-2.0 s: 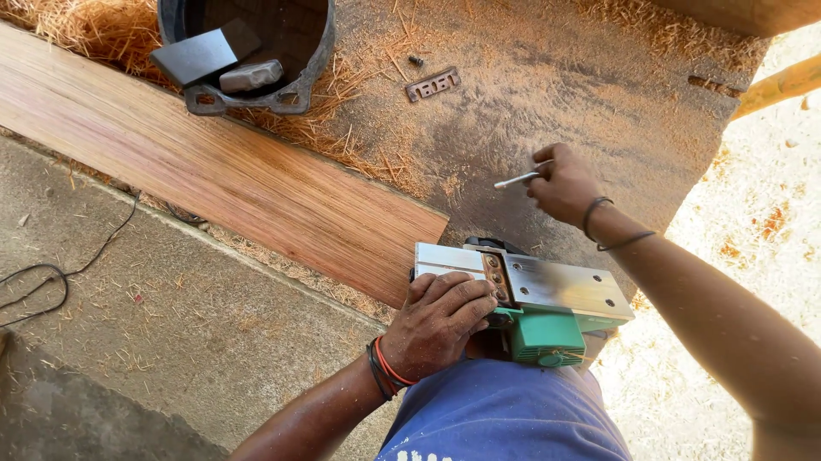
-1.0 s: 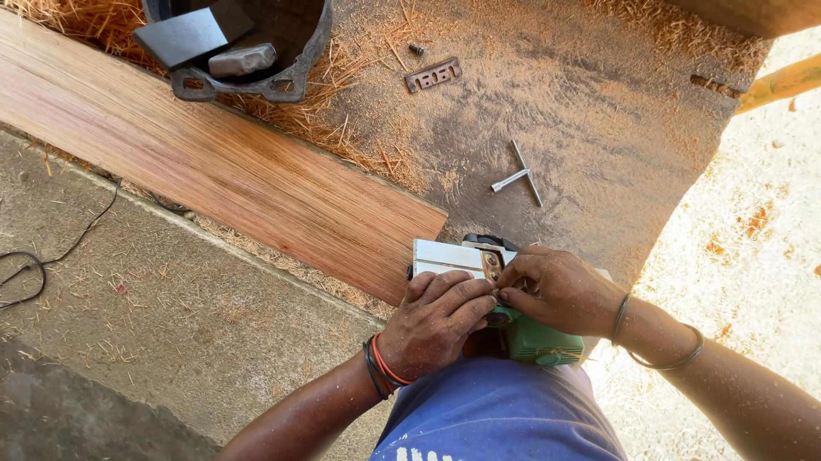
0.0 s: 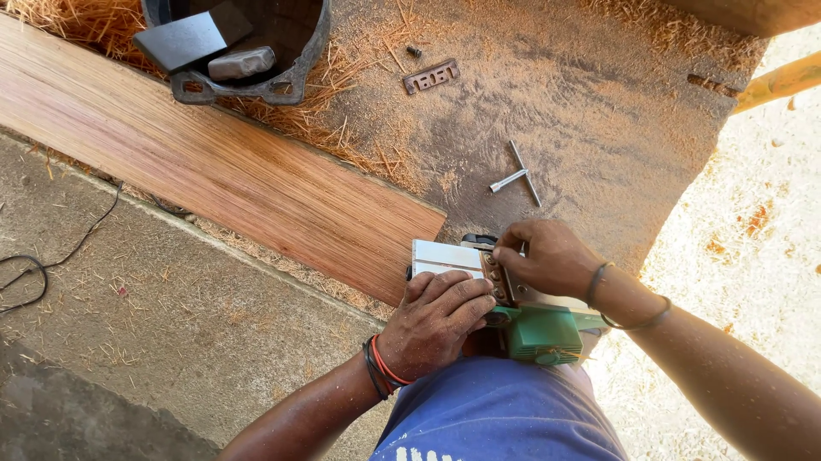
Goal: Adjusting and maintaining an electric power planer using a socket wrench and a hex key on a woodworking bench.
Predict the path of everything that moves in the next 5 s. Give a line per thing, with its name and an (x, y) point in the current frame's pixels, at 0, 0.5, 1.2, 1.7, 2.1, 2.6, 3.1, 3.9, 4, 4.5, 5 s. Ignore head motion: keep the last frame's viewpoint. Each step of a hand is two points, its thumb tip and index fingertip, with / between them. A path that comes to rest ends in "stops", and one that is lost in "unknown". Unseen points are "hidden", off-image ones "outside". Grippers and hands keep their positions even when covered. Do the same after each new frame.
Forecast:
right hand: (499, 258)/(501, 255) (496, 258)/(498, 256) (502, 291)/(507, 286) (498, 275)/(504, 273) (500, 269)/(497, 271) (494, 274)/(505, 271) (494, 273)/(508, 271) (498, 273)/(508, 264) (498, 275)/(503, 271) (500, 272)/(512, 270) (506, 270)/(509, 259)

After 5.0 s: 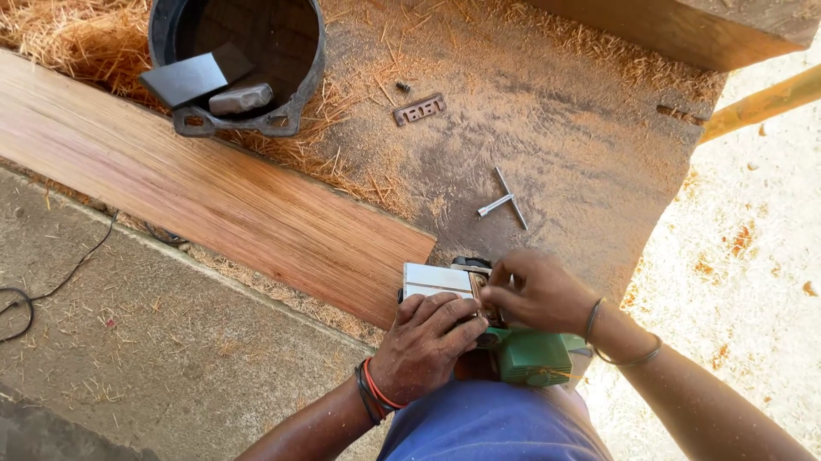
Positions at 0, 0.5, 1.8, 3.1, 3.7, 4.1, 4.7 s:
left hand: (469, 347)/(482, 325) (466, 339)/(480, 317) (475, 338)/(473, 306) (471, 332)/(471, 302) (474, 333)/(472, 303) (469, 334)/(487, 303) (465, 341)/(486, 314)
right hand: (494, 292)/(497, 281) (502, 290)/(496, 282) (483, 378)/(481, 269) (484, 361)/(486, 261) (514, 280)/(514, 262) (490, 286)/(491, 278) (489, 290)/(488, 282)

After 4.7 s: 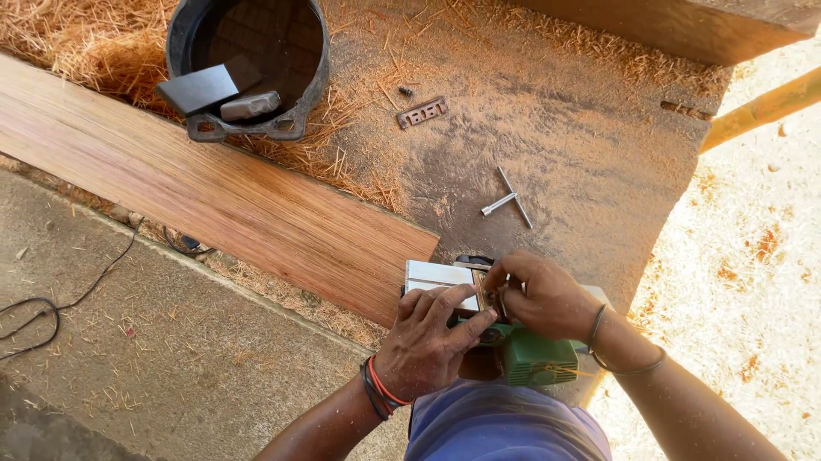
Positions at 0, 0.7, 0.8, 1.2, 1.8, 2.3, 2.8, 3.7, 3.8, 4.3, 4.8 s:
small dark bolt: hidden hidden hidden hidden (488, 292) (491, 292) (494, 295) (463, 202) (460, 193) (446, 151) (446, 151)
left hand: (472, 343)/(493, 314) (472, 347)/(492, 319) (470, 347)/(491, 318) (471, 345)/(494, 318) (470, 346)/(490, 319) (467, 346)/(489, 319) (493, 306)/(489, 279) (439, 159)/(437, 155) (430, 157)/(424, 151) (432, 160)/(438, 130) (487, 310)/(487, 245)
right hand: (497, 292)/(496, 284) (490, 294)/(492, 283) (490, 290)/(497, 290) (491, 295)/(494, 291) (491, 291)/(496, 291) (500, 289)/(495, 286) (498, 288)/(483, 287) (525, 262)/(518, 247) (537, 265)/(529, 249) (527, 309)/(520, 281) (507, 333)/(500, 316)

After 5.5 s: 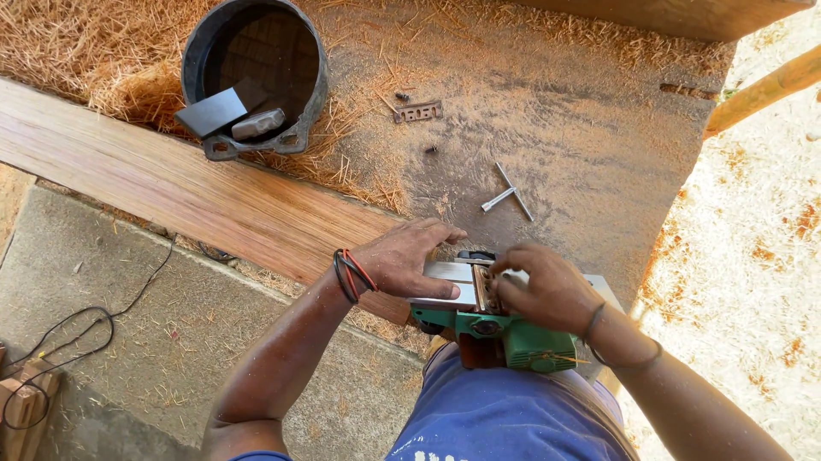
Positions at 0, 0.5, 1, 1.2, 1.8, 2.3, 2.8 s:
green electric planer: (507, 311) (506, 310) (507, 311) (507, 310) (497, 308) (477, 304) (479, 303)
left hand: (452, 296)/(459, 235) (459, 301)/(466, 244) (478, 317)/(470, 263) (475, 317)/(464, 263) (471, 316)/(460, 256) (454, 311)/(445, 264) (457, 311)/(446, 263)
right hand: (496, 290)/(494, 279) (489, 271)/(491, 268) (496, 307)/(494, 302) (494, 304)/(494, 300) (489, 302)/(492, 298) (476, 306)/(477, 296) (479, 307)/(479, 298)

